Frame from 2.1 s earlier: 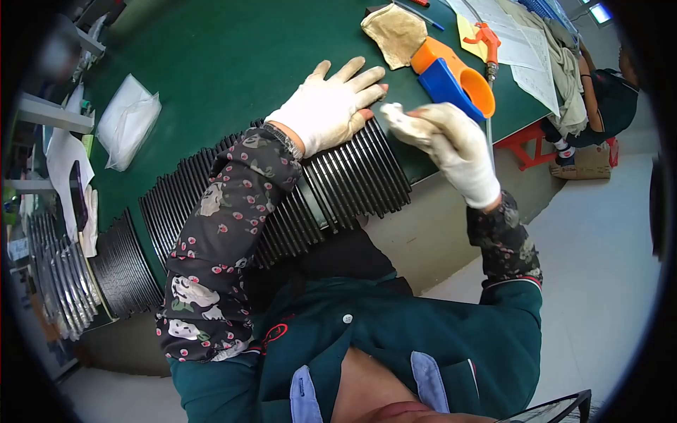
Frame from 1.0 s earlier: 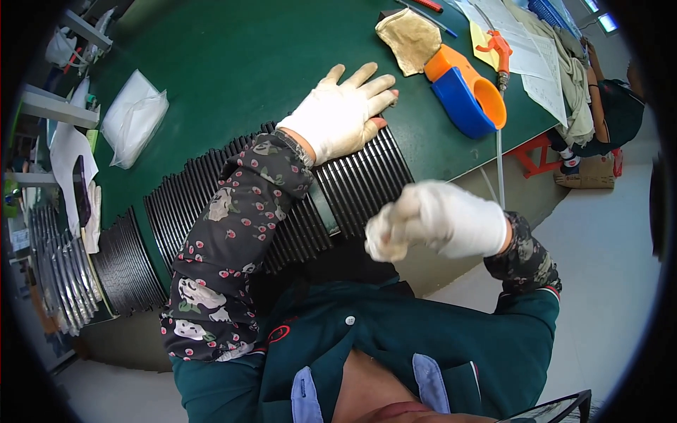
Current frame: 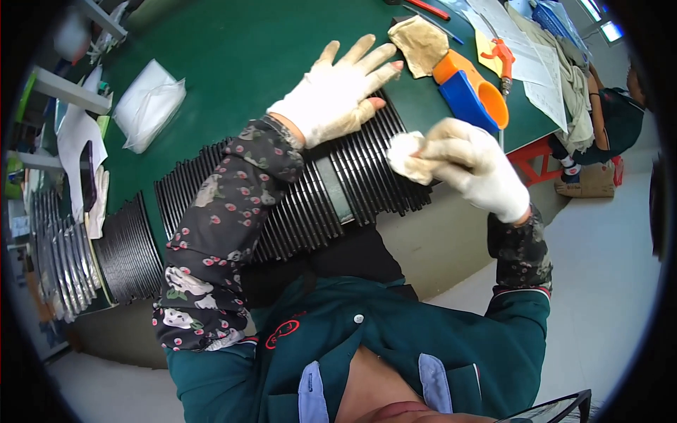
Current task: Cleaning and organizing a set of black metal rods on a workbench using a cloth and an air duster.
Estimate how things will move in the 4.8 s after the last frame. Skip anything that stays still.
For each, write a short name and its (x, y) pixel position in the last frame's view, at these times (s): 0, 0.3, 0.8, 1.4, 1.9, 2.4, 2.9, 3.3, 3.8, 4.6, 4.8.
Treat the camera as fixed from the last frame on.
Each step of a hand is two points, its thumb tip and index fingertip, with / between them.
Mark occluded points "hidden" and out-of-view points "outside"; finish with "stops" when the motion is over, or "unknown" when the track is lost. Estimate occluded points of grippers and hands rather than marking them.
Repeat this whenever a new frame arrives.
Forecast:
crumpled white wiping cloth: (409, 157) (365, 236) (374, 222) (375, 187) (400, 177) (415, 240) (415, 244) (416, 254) (328, 235) (322, 255) (294, 190)
set of black metal rods: (301, 190) (293, 195) (297, 194) (298, 194) (317, 188) (325, 188) (320, 193) (314, 191) (294, 195) (302, 186) (287, 195)
left hand: (371, 103)/(395, 66) (353, 116)/(372, 85) (362, 115)/(383, 84) (365, 112)/(384, 85) (397, 128)/(415, 105) (403, 127)/(421, 105) (407, 126)/(425, 103) (409, 122)/(426, 91) (332, 127)/(350, 96) (353, 122)/(369, 90) (360, 117)/(372, 85)
right hand: (425, 172)/(417, 159) (379, 238)/(365, 237) (389, 227)/(382, 223) (391, 194)/(380, 193) (418, 177)/(409, 181) (434, 238)/(424, 243) (437, 238)/(429, 245) (441, 247)/(429, 257) (348, 248)/(329, 251) (345, 252)/(326, 258) (328, 188)/(305, 188)

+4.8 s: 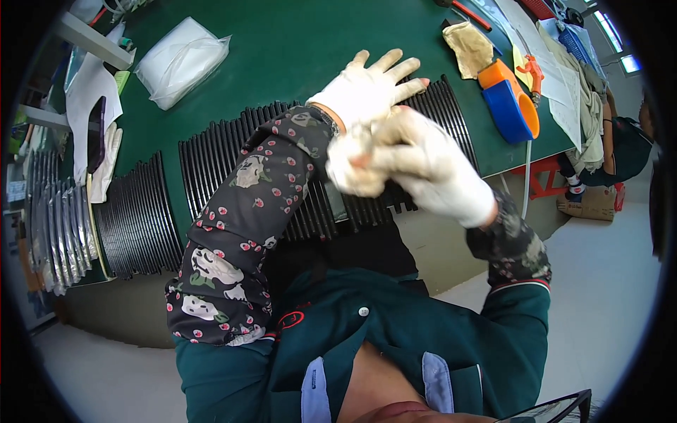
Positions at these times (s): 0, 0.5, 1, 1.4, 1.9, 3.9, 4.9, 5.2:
crumpled white wiping cloth: (353, 165) (383, 224) (368, 137) (336, 235) (311, 176) (284, 187) (339, 192) (311, 176)
set of black metal rods: (323, 174) (345, 165) (317, 168) (321, 171) (334, 166) (317, 165) (295, 170) (277, 176)
left hand: (407, 108)/(421, 80) (410, 109)/(426, 78) (324, 127)/(348, 84) (350, 116)/(369, 80) (377, 108)/(392, 74) (316, 116)/(333, 82) (289, 119)/(290, 55) (266, 154)/(268, 98)
right hand: (386, 168)/(367, 164) (404, 230)/(388, 238) (399, 145)/(377, 132) (359, 235)/(343, 234) (335, 177)/(315, 176) (308, 210)/(289, 207) (363, 209)/(343, 207) (340, 183)/(318, 174)

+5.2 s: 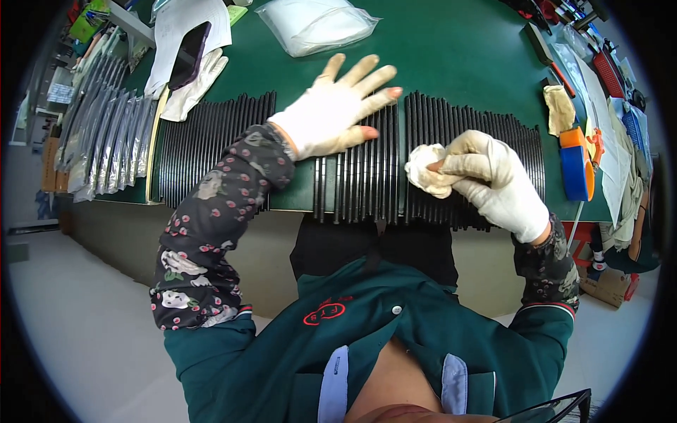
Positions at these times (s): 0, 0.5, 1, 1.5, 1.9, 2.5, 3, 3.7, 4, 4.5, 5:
crumpled white wiping cloth: (429, 170) (361, 273) (317, 182) (347, 214) (366, 207) (389, 165) (341, 156) (315, 180) (397, 166) (455, 157) (346, 187)
set of black metal rods: (381, 161) (389, 163) (389, 145) (390, 157) (392, 156) (367, 161) (358, 173) (361, 167) (355, 166) (360, 149) (353, 141)
left hand: (377, 137)/(395, 88) (385, 111)/(409, 85) (387, 109)/(408, 83) (388, 110)/(408, 85) (387, 113)/(410, 87) (382, 135)/(406, 93) (372, 121)/(397, 95) (379, 123)/(401, 93) (376, 123)/(395, 80) (390, 242)/(407, 198) (363, 254)/(387, 217)
right hand: (450, 185)/(439, 170) (369, 257)/(356, 253) (344, 193)/(323, 180) (356, 235)/(339, 225) (381, 225)/(365, 214) (412, 181)/(392, 158) (364, 165)/(331, 152) (325, 209)/(306, 199) (421, 188)/(403, 159) (475, 174)/(455, 150) (366, 205)/(348, 194)

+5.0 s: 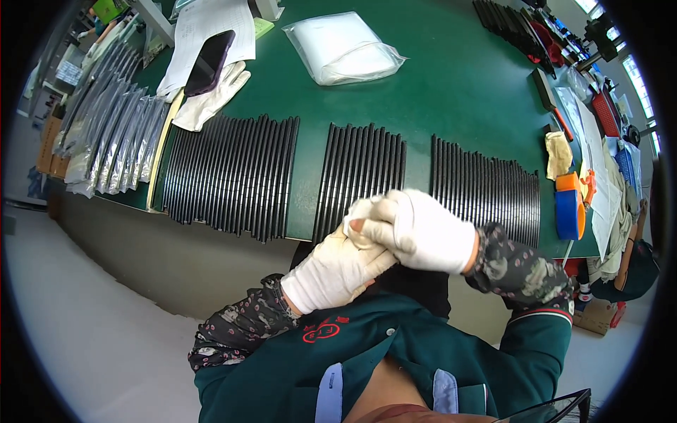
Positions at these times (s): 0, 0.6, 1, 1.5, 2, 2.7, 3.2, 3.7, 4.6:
crumpled white wiping cloth: (361, 221) (347, 192) (340, 201) (493, 197) (507, 263) (487, 270) (383, 223) (307, 237) (412, 268)
set of black metal rods: (368, 174) (373, 162) (371, 166) (365, 193) (365, 193) (365, 193) (359, 187) (362, 181) (368, 203)
left hand: (366, 285)/(395, 252) (369, 288)/(397, 252) (366, 286)/(396, 250) (311, 225)/(318, 191) (281, 185)/(286, 181) (298, 189)/(314, 167) (359, 145)/(395, 118) (368, 160)/(398, 138) (392, 182)/(427, 148)
right hand: (378, 239)/(363, 228) (355, 204)/(346, 200) (355, 204)/(338, 202) (501, 214)/(495, 185) (509, 281)/(508, 256) (491, 290)/(488, 269) (402, 236)/(393, 217) (331, 255)/(318, 249) (431, 279)/(419, 266)

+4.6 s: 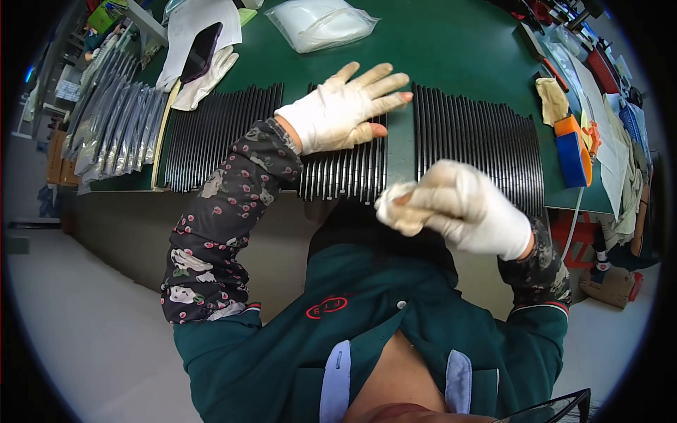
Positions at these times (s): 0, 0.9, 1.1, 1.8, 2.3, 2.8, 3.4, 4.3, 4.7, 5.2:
crumpled white wiping cloth: (400, 208) (333, 194) (302, 209) (505, 127) (480, 133) (371, 197) (384, 265) (529, 143) (435, 252) (427, 212)
set of black metal rods: (354, 157) (334, 154) (330, 154) (433, 155) (398, 157) (379, 151) (386, 157) (427, 164) (413, 168) (403, 163)
left hand: (378, 135)/(408, 98) (355, 144)/(377, 107) (353, 148)/(371, 109) (429, 129)/(462, 96) (405, 150)/(431, 105) (409, 121)/(433, 96) (411, 126)/(435, 100) (444, 159)/(470, 119) (458, 136)/(483, 119) (455, 136)/(480, 119)
right hand: (422, 220)/(406, 204) (340, 212)/(322, 205) (331, 211)/(309, 200) (525, 139)/(514, 113) (497, 145)/(483, 122) (391, 202)/(376, 196) (400, 264)/(391, 265) (542, 161)/(537, 135) (450, 262)/(440, 266) (445, 225)/(435, 216)

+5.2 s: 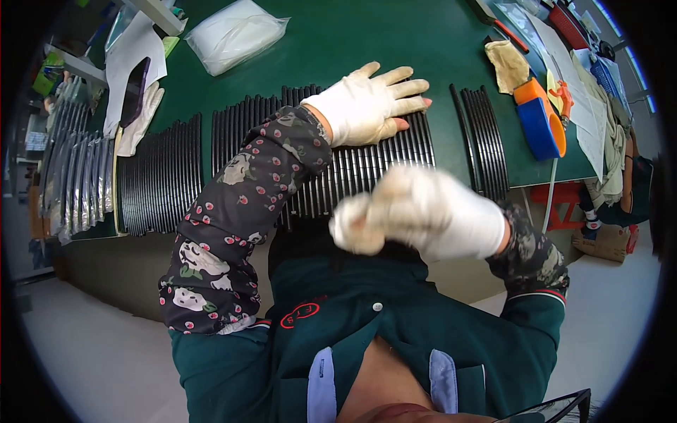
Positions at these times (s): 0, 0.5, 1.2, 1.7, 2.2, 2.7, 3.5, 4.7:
crumpled white wiping cloth: (357, 224) (400, 170) (538, 161) (471, 119) (442, 130) (444, 231) (435, 246) (419, 268)
set of black metal rods: (344, 164) (346, 167) (367, 141) (371, 163) (372, 168) (370, 165) (373, 164) (367, 166)
left hand: (398, 124)/(425, 100) (393, 122)/(426, 100) (476, 177)/(504, 156) (439, 122)/(466, 100) (444, 124)/(461, 105) stops
right hand: (382, 234)/(364, 229) (406, 186)/(389, 178) (550, 182)/(548, 160) (482, 137)/(478, 118) (448, 144)/(442, 131) (452, 244)/(440, 246) (446, 246)/(431, 231) (437, 267)/(417, 272)

